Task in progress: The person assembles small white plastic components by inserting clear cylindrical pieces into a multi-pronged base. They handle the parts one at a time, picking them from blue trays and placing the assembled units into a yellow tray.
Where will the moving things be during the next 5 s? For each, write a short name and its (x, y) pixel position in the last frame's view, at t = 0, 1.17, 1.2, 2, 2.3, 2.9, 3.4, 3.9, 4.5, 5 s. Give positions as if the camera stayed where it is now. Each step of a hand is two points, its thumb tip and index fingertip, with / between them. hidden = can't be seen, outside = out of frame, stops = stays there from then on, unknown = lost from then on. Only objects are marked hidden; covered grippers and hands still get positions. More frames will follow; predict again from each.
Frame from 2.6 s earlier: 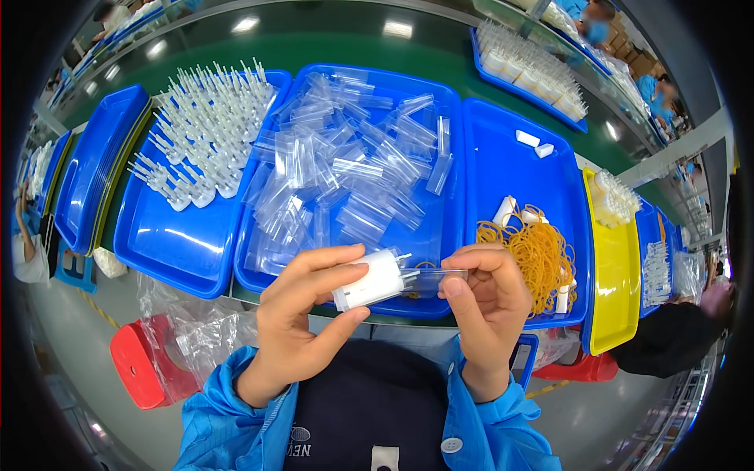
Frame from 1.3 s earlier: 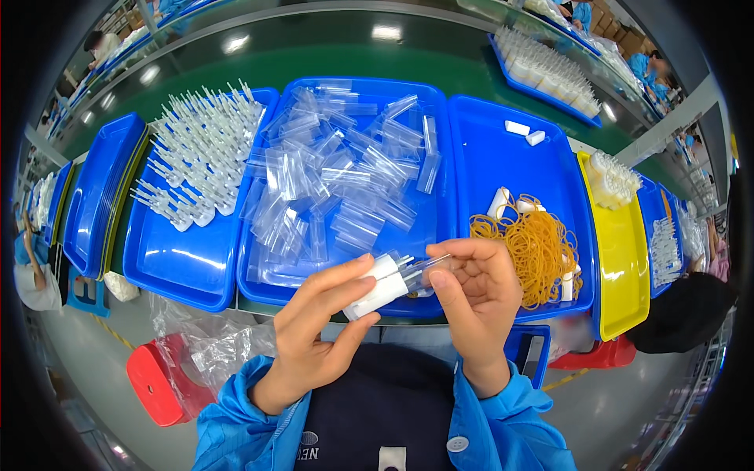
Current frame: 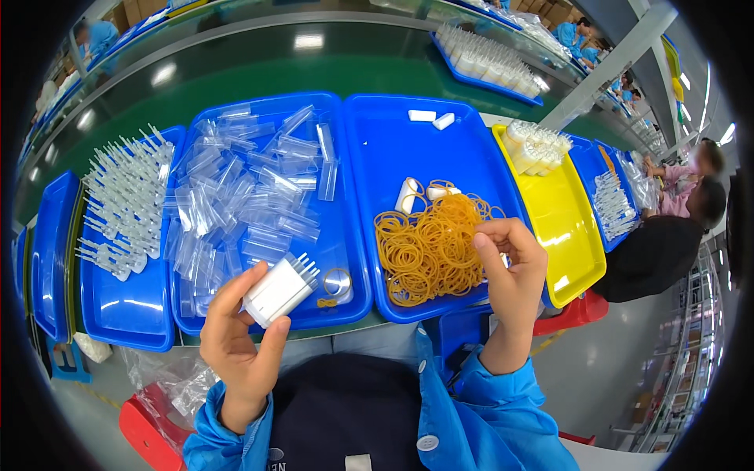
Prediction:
white pronged base with white inserts: (279, 291) (361, 295) (365, 294) (395, 309) (437, 319) (561, 175) (533, 156) hidden hidden hidden
clear plastic sleeve: (286, 288) (377, 293) (380, 292) (414, 309) (452, 318) hidden hidden hidden hidden hidden
yellow rubber band: hidden (454, 289) (447, 299) (406, 305) (445, 320) hidden hidden hidden hidden hidden
clear plastic sleeve: (328, 180) (328, 180) (328, 180) (328, 180) (328, 180) (328, 180) (328, 180) (330, 186) (323, 227) (323, 227)
left hand: (286, 318)/(250, 270) (363, 322)/(353, 273) (369, 322)/(360, 274) (388, 337)/(403, 318) (420, 347)/(437, 317) (226, 287)/(204, 254) (143, 284)/(128, 272) (156, 287)/(133, 266) (142, 291)/(129, 290) (418, 301)/(422, 241)
right hand: (478, 238)/(480, 230) (443, 311)/(457, 255) (421, 327)/(441, 263) (399, 330)/(408, 269) (443, 343)/(462, 292) (558, 176)/(570, 167) (547, 156)/(551, 133) (362, 195)/(336, 174) (470, 194)/(466, 184) (497, 258)/(500, 233)

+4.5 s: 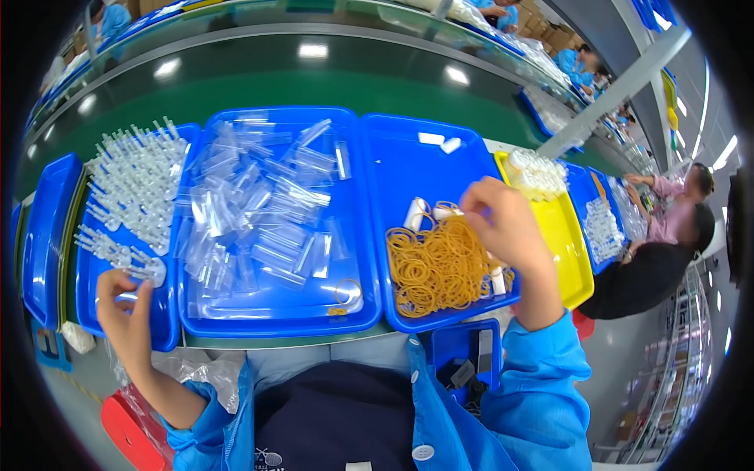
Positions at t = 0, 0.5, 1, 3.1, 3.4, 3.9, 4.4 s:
white multi-pronged base: (132, 268) hidden hidden (284, 289) (314, 299) (325, 309) (337, 312)
small white plastic insert: (498, 280) hidden hidden (405, 267) (398, 274) (390, 291) (380, 305)
left hand: (142, 287)/(129, 284) (423, 312)/(432, 257) (446, 296)/(454, 263) (283, 319)/(257, 271) (311, 327)/(289, 287) (316, 330)/(306, 297) (334, 332)/(327, 298)
right hand: (472, 216)/(470, 207) (491, 276)/(496, 254) (505, 246)/(507, 220) (426, 278)/(427, 265) (418, 285)/(417, 266) (407, 300)/(403, 281) (401, 309)/(391, 291)

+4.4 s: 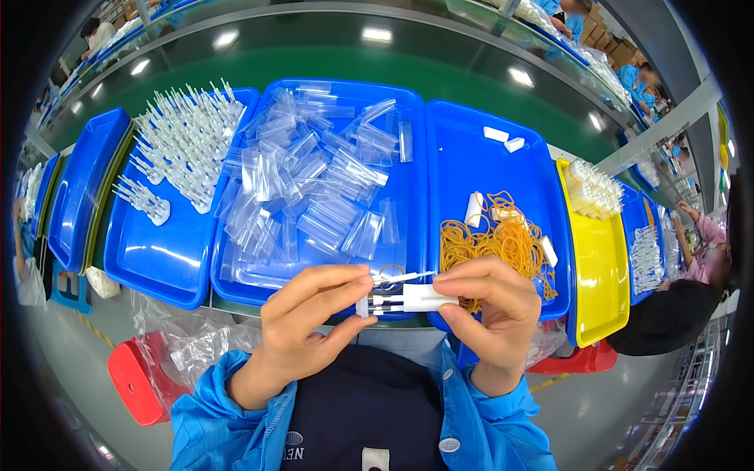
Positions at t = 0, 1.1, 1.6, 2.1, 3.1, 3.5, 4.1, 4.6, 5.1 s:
white multi-pronged base: (379, 298) (388, 308) (385, 294) (391, 292) (385, 293) (393, 303) (385, 293) (375, 287) (359, 279)
small white plastic insert: (428, 298) (395, 311) (390, 308) (402, 305) (396, 303) (404, 315) (396, 307) (380, 300) (366, 293)
small white plastic insert: (549, 251) (549, 251) (549, 250) (533, 246) (459, 283) (429, 300) (393, 292) (380, 291) (386, 286)
small white plastic insert: (496, 134) (496, 134) (496, 134) (496, 134) (496, 134) (496, 134) (496, 134) (495, 150) (492, 159)
left hand: (370, 318)/(372, 281) (388, 326)/(388, 285) (364, 321)/(364, 276) (376, 322)/(371, 267) (371, 320)/(365, 268) (380, 332)/(380, 282) (371, 322)/(365, 273) (355, 307)/(352, 270) (336, 306)/(331, 249)
right hand: (445, 305)/(440, 285) (403, 318)/(406, 305) (552, 255)/(556, 247) (527, 255)/(534, 243) (476, 289)/(479, 276) (448, 307)/(456, 294) (499, 233)/(497, 223) (498, 160)/(503, 150) (486, 179)/(500, 170)

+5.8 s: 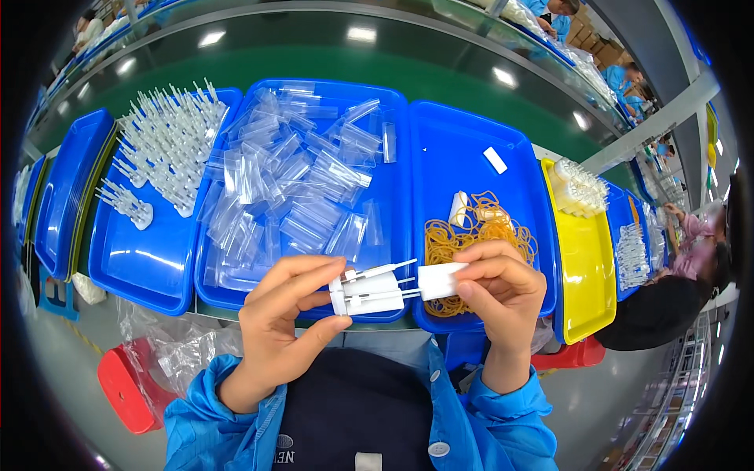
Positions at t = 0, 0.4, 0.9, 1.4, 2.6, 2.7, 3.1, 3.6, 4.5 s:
white multi-pronged base: (363, 292) (379, 305) (372, 296) (363, 296) (372, 300) (370, 300) (376, 303) (372, 302) (339, 285)
small white plastic insert: (442, 280) (395, 308) (381, 305) (373, 308) (381, 317) (379, 316) (385, 320) hidden hidden
small white plastic insert: (495, 160) (495, 160) (495, 160) (503, 178) (388, 294) (380, 296) (358, 304) (342, 298) (341, 274)
small white plastic insert: (457, 208) (457, 208) (457, 208) (457, 208) (457, 208) (457, 208) (457, 208) (457, 208) (484, 205)
left hand: (349, 318)/(343, 263) (366, 331)/(366, 276) (352, 322)/(354, 272) (344, 321)/(344, 274) (352, 327)/(354, 278) (350, 326)/(351, 278) (353, 330)/(361, 283) (352, 326)/(356, 283) (324, 313)/(314, 269)
right hand: (457, 288)/(460, 272) (410, 317)/(421, 297) (505, 176)/(503, 162) (500, 195)/(512, 182) (439, 297)/(438, 290) (435, 304)/(437, 293) (416, 308)/(431, 293) (415, 291)/(420, 279) (487, 219)/(494, 211)

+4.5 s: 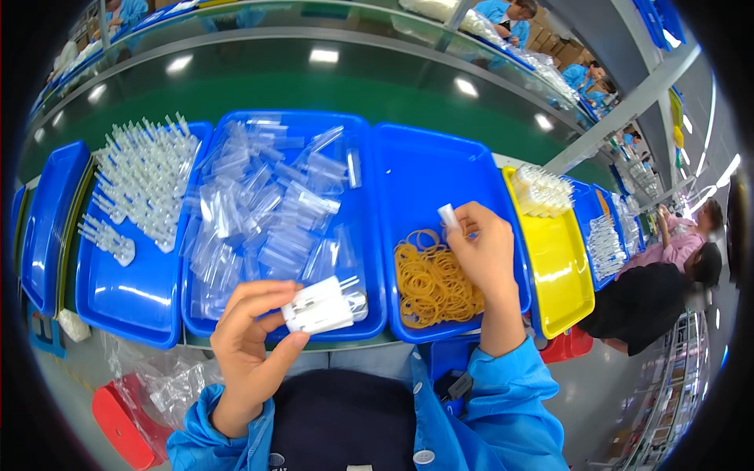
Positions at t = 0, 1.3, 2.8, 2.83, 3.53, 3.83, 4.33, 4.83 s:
white multi-pronged base: (318, 307) (320, 300) (345, 312) (346, 312) (294, 303) (290, 299) (304, 309) (320, 310)
small white plastic insert: (449, 218) (442, 243) (367, 308) (363, 309) (297, 301) hidden hidden hidden
clear plastic sleeve: (344, 247) hidden hidden hidden hidden (344, 244) (404, 267) (412, 291)
left hand: (307, 335)/(293, 294) (313, 334)/(295, 280) (334, 341)/(324, 294) (335, 341)/(325, 294) (288, 335)/(272, 291) (282, 331)/(267, 286) (300, 337)/(287, 297) (315, 337)/(306, 300)
right hand: (453, 231)/(459, 222) (457, 254)/(460, 243) (399, 311)/(388, 295) (397, 313)/(385, 298) (351, 266)/(359, 244) (354, 263)/(359, 246) (417, 290)/(400, 262) (446, 284)/(429, 277)

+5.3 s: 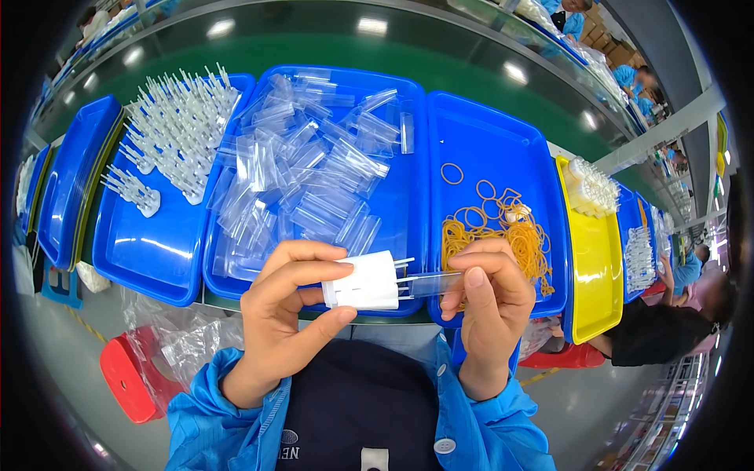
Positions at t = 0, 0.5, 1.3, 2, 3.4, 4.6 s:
white multi-pronged base: (360, 283) (362, 282) (364, 283) (369, 277) (294, 257) (329, 273)
clear plastic sleeve: (435, 284) (425, 286) (422, 283) (427, 260) (416, 256) (406, 273)
left hand: (351, 310)/(349, 269) (353, 310)/(350, 269) (357, 316)/(360, 276) (359, 310)/(365, 271) (288, 290)/(268, 239) (321, 306)/(311, 259)
right hand: (472, 270)/(453, 265) (462, 275)/(445, 269) (459, 274)/(442, 268) (408, 283)/(453, 224) (404, 264)/(412, 242) (427, 277)/(426, 251)

